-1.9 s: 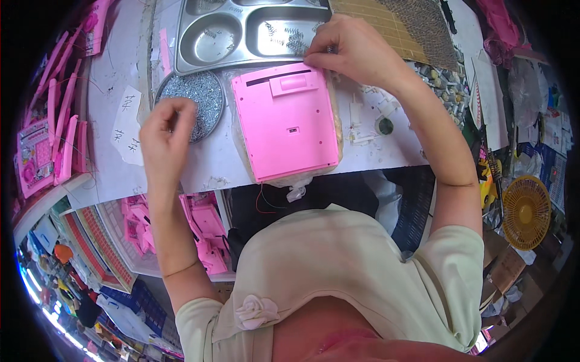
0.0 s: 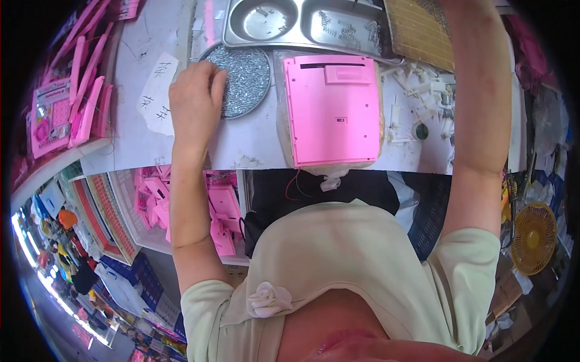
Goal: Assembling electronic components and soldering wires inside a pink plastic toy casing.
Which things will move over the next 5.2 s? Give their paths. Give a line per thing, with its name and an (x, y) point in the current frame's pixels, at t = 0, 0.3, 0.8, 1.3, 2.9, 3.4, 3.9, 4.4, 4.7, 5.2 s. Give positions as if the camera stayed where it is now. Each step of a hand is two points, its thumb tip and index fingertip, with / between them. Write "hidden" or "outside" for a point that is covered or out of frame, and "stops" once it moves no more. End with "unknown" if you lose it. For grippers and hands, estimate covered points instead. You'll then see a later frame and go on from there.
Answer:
gray electric screwdriver: hidden (483, 61) (491, 176) (470, 115) (478, 153) (499, 77) (474, 33) (380, 85) (333, 63) outside
left hand: (224, 74)/(214, 79) (284, 108)/(275, 109) (327, 143)/(329, 136) (243, 81)/(235, 76) (339, 146)/(328, 143) (340, 146)/(331, 142) (339, 146)/(333, 141) (307, 128)/(302, 116) (300, 122)/(292, 109) (239, 88)/(235, 88)

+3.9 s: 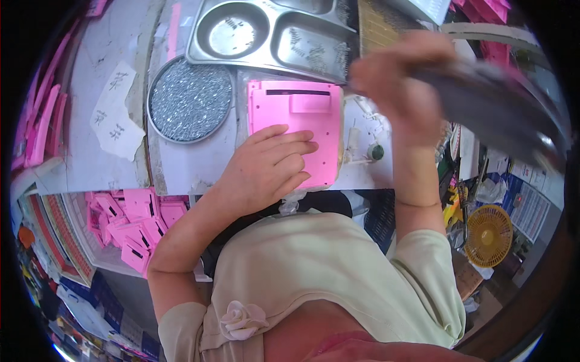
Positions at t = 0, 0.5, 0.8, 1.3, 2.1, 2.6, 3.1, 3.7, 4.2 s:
gray electric screwdriver: (471, 101) (411, 207) (377, 179) (356, 28) (370, 91) (346, 210) (350, 215) (331, 293) (349, 268)
left hand: (302, 172)/(296, 167) (273, 155)/(270, 145) (266, 148)/(261, 136) (202, 104)/(199, 103) (240, 123)/(236, 118) (229, 128)/(220, 120) (203, 91)/(191, 98) (264, 179)/(257, 175) (254, 187)/(270, 159)
right hand: (397, 76)/(387, 65) (379, 267)/(365, 187) (330, 224)/(329, 158) (272, 43)/(289, 47) (250, 96)/(267, 71) (295, 211)/(290, 151) (242, 206)/(261, 192) (284, 290)/(279, 226) (251, 246)/(267, 231)

